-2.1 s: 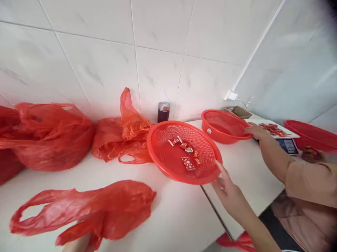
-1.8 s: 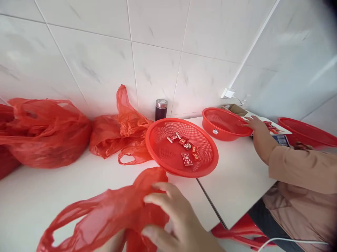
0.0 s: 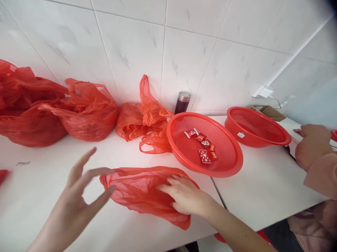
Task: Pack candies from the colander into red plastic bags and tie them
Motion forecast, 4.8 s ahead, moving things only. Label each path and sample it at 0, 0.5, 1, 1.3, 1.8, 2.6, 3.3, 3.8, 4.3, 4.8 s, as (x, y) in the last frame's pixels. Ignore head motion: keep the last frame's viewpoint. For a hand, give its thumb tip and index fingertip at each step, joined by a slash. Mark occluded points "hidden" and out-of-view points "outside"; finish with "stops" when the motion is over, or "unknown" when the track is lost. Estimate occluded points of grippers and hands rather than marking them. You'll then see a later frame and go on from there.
red plastic bag: (147, 190) (159, 199) (160, 200) (160, 197) (156, 199) (151, 197) stops
red candy packet with white dots: (204, 157) (202, 152) (199, 147) (184, 159) (156, 183) stops
red candy packet with white ends: (191, 133) (191, 133) (191, 133) (191, 133) (191, 133) hidden (161, 171) stops
dark red candy packet with gold print: (201, 138) (201, 138) (201, 138) (201, 138) (201, 138) (201, 138) (198, 136) (177, 148) (144, 193) (144, 193)
dark candy packet with white print: (206, 143) (206, 143) (206, 143) (206, 143) (206, 143) (206, 143) hidden hidden hidden (198, 138)
left hand: (118, 187)/(117, 173) (134, 189)/(145, 173) (144, 184)/(148, 167) (145, 182)/(148, 164) (143, 180)/(146, 163) (136, 171)/(136, 160) (134, 167)/(135, 159) (132, 167)/(135, 160) stops
right hand: (174, 201)/(158, 191) (190, 160)/(179, 156) (198, 151)/(194, 145) (188, 159)/(173, 148) (198, 135)/(195, 128) unknown

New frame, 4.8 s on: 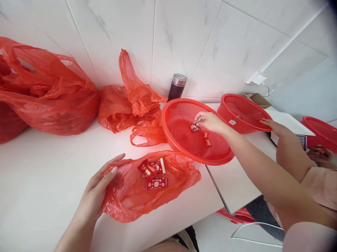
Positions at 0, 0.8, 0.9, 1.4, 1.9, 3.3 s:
red plastic bag: (147, 192) (137, 198) (137, 198) (145, 198) (146, 196) (145, 199)
red candy packet with white ends: (157, 166) (145, 171) (147, 172) (158, 171) stops
dark candy packet with white print: (195, 127) (144, 206) stops
small red and gold candies: (207, 139) (207, 139) (207, 139) (207, 139) (205, 142) (165, 183)
left hand: (120, 164)/(124, 155) (119, 166)/(123, 156) (119, 166)/(124, 156) (119, 166)/(123, 156) (122, 166)/(123, 155) (123, 179)/(118, 159)
right hand: (197, 125)/(195, 123) (156, 177)/(145, 171) (154, 174)/(144, 171) (170, 152)/(165, 146) (202, 146)/(200, 140) (186, 188)/(180, 182)

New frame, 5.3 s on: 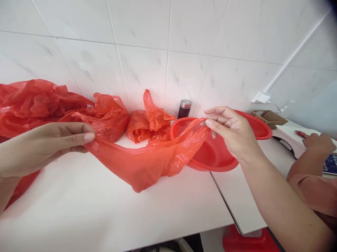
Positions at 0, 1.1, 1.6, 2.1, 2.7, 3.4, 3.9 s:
red plastic bag: (147, 162) (139, 164) (131, 158) (144, 160) (137, 154) (144, 161) (145, 176)
right hand: (205, 121)/(205, 114) (132, 133)/(133, 130) (139, 127)/(138, 125) (116, 116)/(120, 118) (145, 125)/(139, 123) (150, 141)/(154, 152) (160, 161)/(164, 166)

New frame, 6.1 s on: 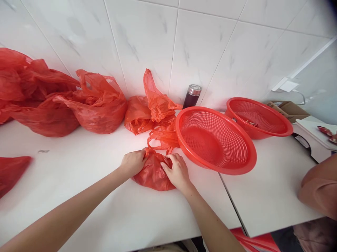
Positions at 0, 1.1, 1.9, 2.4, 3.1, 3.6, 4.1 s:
red plastic bag: (154, 172) (156, 178) (155, 191) (138, 185) (140, 175) (138, 173) (135, 172)
left hand: (149, 157)/(146, 157) (153, 166)/(155, 163) (134, 174)/(151, 173) (123, 159)/(134, 165) (131, 191)/(138, 171) unknown
right hand: (163, 163)/(165, 158) (166, 168)/(170, 150) (175, 168)/(175, 167) (153, 177)/(156, 156) (159, 179)/(155, 168) (166, 169)/(155, 161) (152, 170)/(144, 162)

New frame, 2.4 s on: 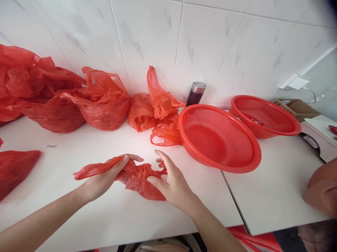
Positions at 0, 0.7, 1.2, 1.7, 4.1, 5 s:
red plastic bag: (142, 179) (143, 170) (142, 169) (139, 168) (11, 177) outside
left hand: (128, 154)/(138, 160) (135, 185)/(142, 167) unknown
right hand: (156, 172)/(159, 152) (162, 175)/(158, 164) (169, 165)/(158, 158) (155, 166)/(148, 158) (161, 167)/(160, 165) (160, 168)/(159, 168)

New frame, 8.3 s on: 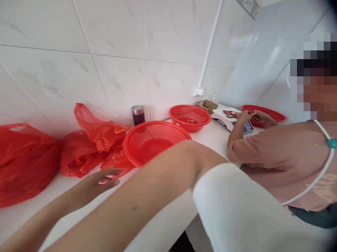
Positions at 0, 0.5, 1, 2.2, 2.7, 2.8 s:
red plastic colander: (156, 140) (156, 140) (157, 145) (165, 138) stops
red colander with label: (190, 118) (190, 118) (186, 119) hidden (71, 217) (81, 217)
flat red plastic bag: (117, 162) (117, 162) (117, 162) (150, 159) hidden hidden

